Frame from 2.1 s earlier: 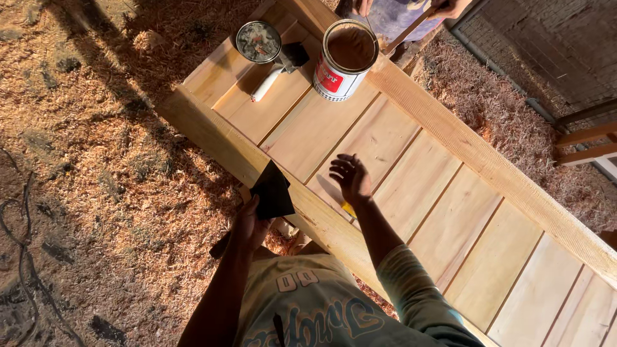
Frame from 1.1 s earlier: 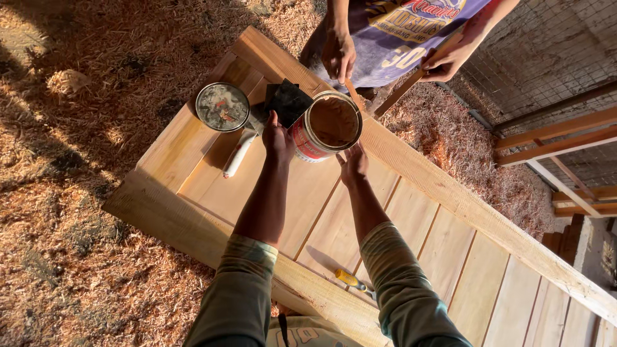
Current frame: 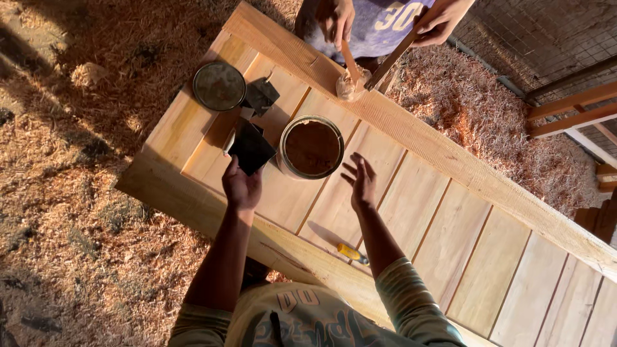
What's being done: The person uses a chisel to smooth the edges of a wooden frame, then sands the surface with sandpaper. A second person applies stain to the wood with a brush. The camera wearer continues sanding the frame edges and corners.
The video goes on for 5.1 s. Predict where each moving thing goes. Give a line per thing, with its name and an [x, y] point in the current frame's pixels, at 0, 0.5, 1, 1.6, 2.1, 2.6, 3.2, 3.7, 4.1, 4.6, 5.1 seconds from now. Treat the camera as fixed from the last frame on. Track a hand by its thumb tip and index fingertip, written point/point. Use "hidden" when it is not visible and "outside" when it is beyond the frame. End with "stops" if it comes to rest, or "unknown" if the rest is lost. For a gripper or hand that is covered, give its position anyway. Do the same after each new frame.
long flat wooden stick: [395, 54] [395, 54] [395, 54] [401, 72] [378, 139] [344, 132] [368, 140] [362, 194] [355, 211] [369, 209] [375, 206]
square metal scraper plate: [252, 149] [261, 234] [243, 268] [241, 276] [249, 250] [241, 264] [257, 214] [280, 206] [274, 234] [273, 255] [269, 253]
square metal scraper plate: [246, 132] [258, 208] [228, 242] [224, 253] [231, 229] [238, 240] [249, 224] [260, 208] [270, 192] [270, 202] [264, 203]
left hand: [234, 158]/[247, 146] [236, 231]/[248, 222] [213, 268]/[222, 257] [211, 282]/[220, 269] [229, 251]/[236, 245] [227, 255]/[235, 255] [242, 206]/[242, 215] [262, 190]/[272, 199] [258, 210]/[270, 215] [258, 224]/[269, 219] [254, 224]/[263, 218]
right hand: [360, 160]/[354, 154] [407, 122]/[405, 117] [449, 51]/[419, 43] [408, 70]/[403, 63] [374, 147]/[374, 144] [324, 149]/[325, 142] [380, 146]/[381, 145] [377, 206]/[384, 200] [367, 223]/[354, 220] [375, 226]/[359, 220] [382, 224]/[371, 220]

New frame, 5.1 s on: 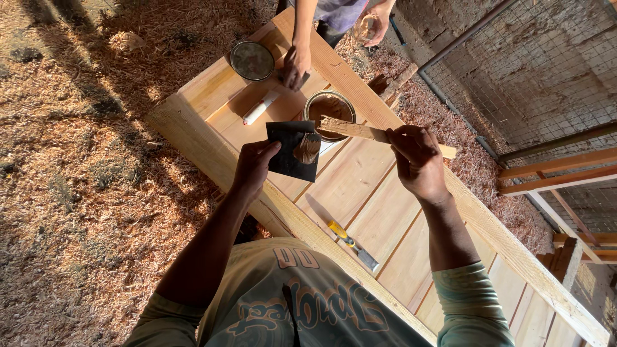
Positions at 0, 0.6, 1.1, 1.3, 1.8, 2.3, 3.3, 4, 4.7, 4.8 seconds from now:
round metal can lid: [252, 61] [252, 61] [252, 61] [252, 61] [252, 61] [252, 61] [320, 101] [328, 112] stops
long flat wooden stick: [386, 136] [375, 136] [362, 129] stops
white hardener tube: [260, 108] [260, 108] [260, 108] [260, 108] [260, 108] [260, 108] [260, 108] [260, 108] [263, 175] [271, 190]
square metal scraper plate: [294, 154] [259, 192] [260, 202] [269, 210] [254, 187] stops
square metal scraper plate: [291, 128] [250, 175] [260, 183] [274, 192] [337, 235] [324, 284] [312, 249] [311, 240] [350, 244] [352, 241]
left hand: [279, 143]/[285, 144] [241, 188]/[248, 192] [244, 200]/[247, 204] [255, 204]/[262, 207] [246, 185]/[247, 188] [252, 111]/[233, 87] [319, 129]/[321, 80] [254, 108]/[262, 93] [268, 173]/[271, 165] [275, 188]/[280, 183]
right hand: [392, 143]/[386, 132] [378, 133]/[376, 138] [291, 167]/[282, 175] [292, 182]/[284, 185] [348, 226]/[342, 225] [331, 276]/[330, 272] [321, 239]/[319, 237] [321, 236]/[315, 230] [359, 248]/[363, 235] [357, 238]/[361, 226]

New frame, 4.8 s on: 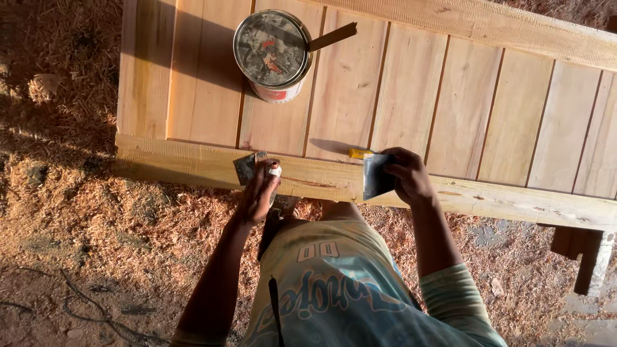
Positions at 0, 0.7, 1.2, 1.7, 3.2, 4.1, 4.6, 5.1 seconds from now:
white hardener tube: [273, 176] [329, 201] [336, 208] [330, 206] [271, 23] [276, 64] hidden hidden
square metal scraper plate: [250, 168] [250, 168] [250, 168] [250, 168] hidden [259, 169] [257, 188] [335, 238]
square metal scraper plate: [380, 175] [391, 195] [409, 210] [407, 211] [423, 199] [402, 193] [405, 250] [390, 263]
left hand: [274, 175]/[276, 163] [343, 214]/[343, 204] [348, 221]/[354, 213] [344, 218]/[347, 210] [285, 41]/[267, 13] [253, 184]/[240, 155] [250, 193]/[250, 182] [319, 226]/[322, 224]
right hand: [384, 170]/[382, 154] [389, 183]/[391, 172] [403, 202]/[405, 184] [399, 205]/[401, 187] [423, 185]/[421, 175] [405, 186]/[394, 173] [416, 250]/[416, 238] [387, 268]/[383, 260]

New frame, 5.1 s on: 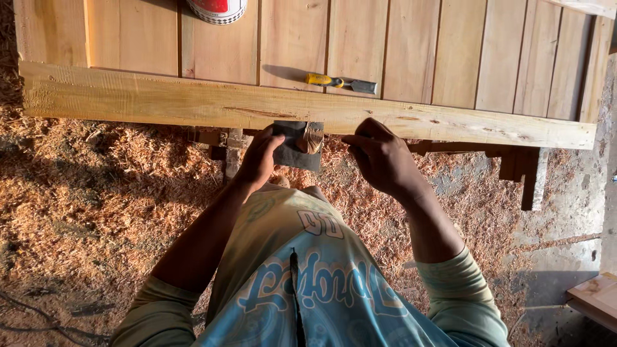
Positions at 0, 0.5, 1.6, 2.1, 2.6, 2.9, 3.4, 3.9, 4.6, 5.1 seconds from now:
square metal scraper plate: [297, 146] [319, 165] [298, 170] [293, 169] [296, 168] [295, 171] [300, 175] [295, 173] [295, 174] [289, 175]
square metal scraper plate: [355, 143] [355, 188] [317, 201] [311, 200] [325, 196] [325, 183] [331, 188] [338, 196] [342, 204] [365, 196]
left hand: [279, 138]/[283, 139] [303, 161]/[305, 166] [278, 156]/[281, 161] [269, 151]/[268, 155] [277, 154]/[275, 164] [274, 155]/[277, 159] [279, 162]/[281, 164] [269, 163]/[272, 158] [276, 166]/[278, 169] [266, 166]/[272, 167]
right hand: [352, 149]/[347, 142] [364, 186]/[343, 180] [325, 197]/[311, 189] [322, 193]/[305, 188] [327, 199]/[311, 198] [330, 202]/[312, 195] [336, 203]/[317, 197] [342, 204]/[330, 198] [345, 211]/[327, 204] [367, 193]/[365, 188]

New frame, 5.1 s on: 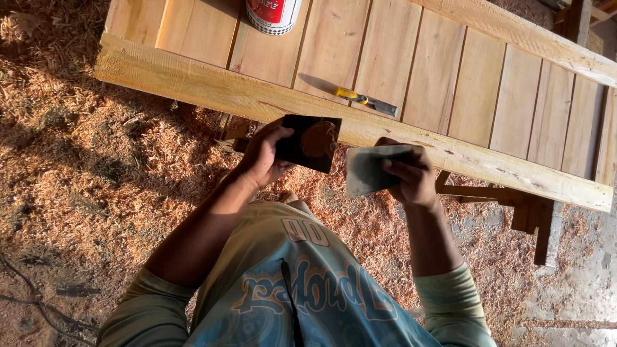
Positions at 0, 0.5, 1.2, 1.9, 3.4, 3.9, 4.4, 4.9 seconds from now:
square metal scraper plate: [308, 143] [307, 145] [318, 156] [330, 119] [262, 97] [213, 133] [204, 144] [216, 138]
square metal scraper plate: [376, 169] [386, 152] [346, 155] [389, 145] [325, 134] [278, 108] [287, 116] [309, 124]
left hand: [290, 132]/[294, 135] [287, 126]/[294, 129] [312, 131]/[313, 142] [309, 105]/[313, 113] [249, 102]/[254, 97] [192, 134]/[201, 124] [186, 143]/[199, 134] [197, 134]/[214, 124]
right hand: [379, 167]/[378, 160] [394, 151]/[391, 136] [346, 159]/[338, 148] [397, 153]/[399, 145] [326, 135]/[315, 135] [278, 109]/[274, 110] [287, 116]/[280, 113] [303, 122]/[300, 120]

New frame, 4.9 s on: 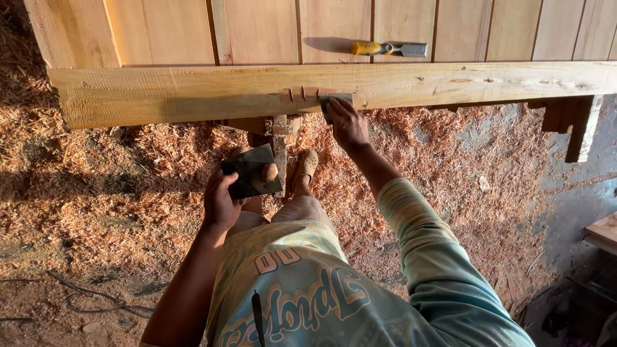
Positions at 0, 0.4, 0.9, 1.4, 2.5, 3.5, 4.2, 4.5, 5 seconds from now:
square metal scraper plate: [252, 173] [239, 178] [233, 176] [241, 180] [391, 134] [448, 102] [477, 81] [507, 80] [547, 92]
square metal scraper plate: [335, 107] [309, 95] [337, 93] [328, 90] [479, 108] [476, 75] [502, 96] [546, 85] [546, 77]
left hand: [231, 177]/[242, 155] [218, 182]/[227, 166] [212, 181]/[219, 168] [220, 185]/[227, 173] [377, 128]/[386, 122] [438, 103]/[439, 99] [471, 73]/[472, 70] [500, 74]/[500, 72] [543, 89]/[542, 86]
right hand: [328, 107]/[322, 105] [309, 94]/[308, 98] [332, 91]/[326, 92] [330, 91]/[329, 98] [488, 102]/[479, 101] [477, 79]/[465, 74] [508, 96]/[498, 90] [548, 88]/[540, 85] [548, 86]/[545, 80]

